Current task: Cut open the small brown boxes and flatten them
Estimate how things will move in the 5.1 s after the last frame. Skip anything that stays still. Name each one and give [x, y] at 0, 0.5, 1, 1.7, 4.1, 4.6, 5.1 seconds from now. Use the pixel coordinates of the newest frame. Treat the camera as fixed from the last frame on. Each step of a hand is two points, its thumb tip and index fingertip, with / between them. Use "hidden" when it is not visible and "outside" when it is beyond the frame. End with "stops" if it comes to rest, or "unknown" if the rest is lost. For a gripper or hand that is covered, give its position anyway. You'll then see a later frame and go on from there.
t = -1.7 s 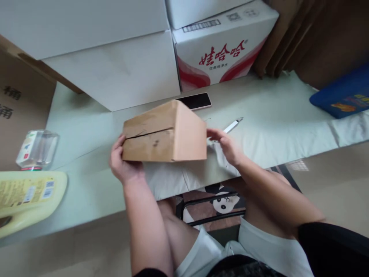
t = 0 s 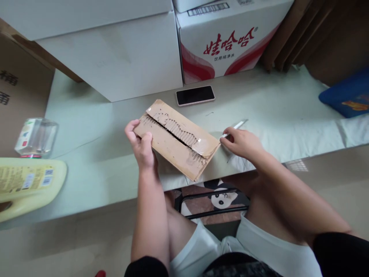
small brown cardboard box: [177, 140] [177, 132] [179, 131] [179, 131] [170, 135] [180, 139] [188, 135]
white utility knife: [234, 129] [248, 150] [248, 162] [247, 156] [232, 122] [240, 115] [240, 115]
left hand: [149, 131]/[137, 123] [146, 129]/[136, 124] [146, 130]/[135, 122] [147, 131]/[135, 125] [131, 130]/[129, 124] unknown
right hand: [222, 138]/[225, 136] [250, 163]/[255, 167] [252, 170]/[239, 168] [249, 163]/[236, 161] [222, 136]/[224, 128] [212, 163]/[206, 132] [224, 144]/[232, 113]

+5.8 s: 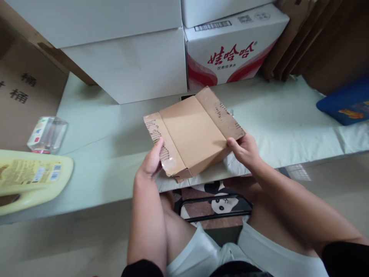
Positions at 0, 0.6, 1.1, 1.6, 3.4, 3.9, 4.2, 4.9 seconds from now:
small brown cardboard box: [193, 135] [200, 146] [186, 135] [184, 139] [345, 4] hidden hidden hidden
small brown cardboard box: [74, 68] [74, 68] [74, 68] [74, 68] [74, 68] [74, 68] [74, 68] [106, 146]
right hand: [225, 138]/[225, 138] [244, 132]/[240, 139] [232, 141]/[224, 136] [229, 136]/[230, 126] unknown

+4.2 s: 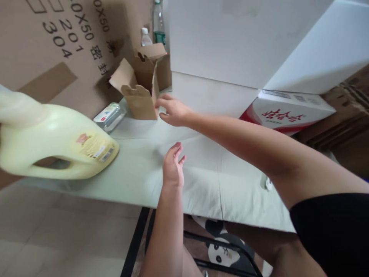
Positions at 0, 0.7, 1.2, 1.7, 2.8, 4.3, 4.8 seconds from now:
small brown cardboard box: [138, 92] [200, 149] [261, 162] [254, 171] [238, 156] [226, 163] [231, 160]
white utility knife: [269, 183] [269, 183] [269, 183] [269, 183] [269, 183] hidden [327, 208]
left hand: [176, 146]/[179, 144] [154, 155]/[146, 145] [230, 154]/[230, 151] [226, 153]/[231, 149] [220, 150]/[214, 153] [209, 150]/[212, 146] [212, 150]/[215, 146]
right hand: [161, 114]/[154, 108] [244, 157]/[243, 163] [288, 176]/[299, 161] [298, 182]/[280, 173] [278, 180]/[263, 168] unknown

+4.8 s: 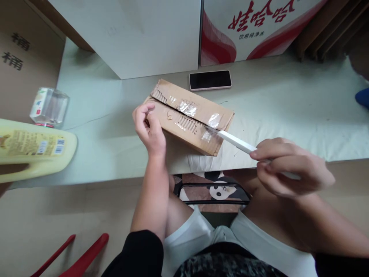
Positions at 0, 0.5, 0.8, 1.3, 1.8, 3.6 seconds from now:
small brown cardboard box: [189, 117] [189, 117] [190, 117] [190, 116] [192, 117] [209, 128]
white utility knife: [251, 150] [238, 151] [240, 150] [253, 147] [256, 149] [259, 110]
right hand: [253, 162]/[262, 176] [248, 177]/[252, 193] [248, 174]/[257, 185] [264, 162]/[279, 179] [267, 166]/[288, 184] [237, 157]/[224, 119]

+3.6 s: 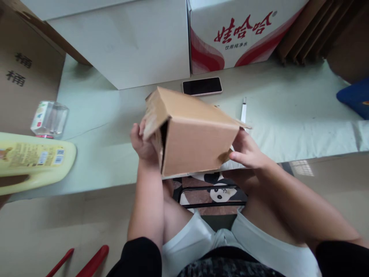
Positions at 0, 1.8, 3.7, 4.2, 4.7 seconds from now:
small brown cardboard box: [193, 132] [175, 119] outside hidden hidden
right hand: [227, 157]/[215, 123] [237, 122]/[231, 111] unknown

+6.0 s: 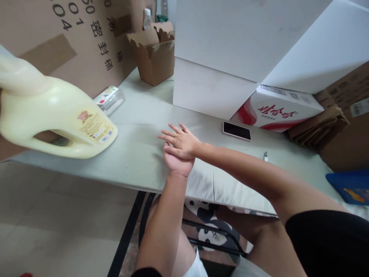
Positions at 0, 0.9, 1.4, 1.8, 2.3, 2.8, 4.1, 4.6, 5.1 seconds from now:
small brown cardboard box: [154, 55] [154, 55] [149, 62] [180, 134] [248, 154] [249, 153] [242, 146] [240, 136] [231, 146]
right hand: [163, 149]/[157, 138] [145, 82]/[143, 72] [142, 73]/[140, 69] [208, 128]/[212, 134] [284, 165]/[283, 166] [275, 163]/[279, 151] [265, 175]/[251, 158] [268, 173]/[272, 152] [253, 176]/[250, 166]

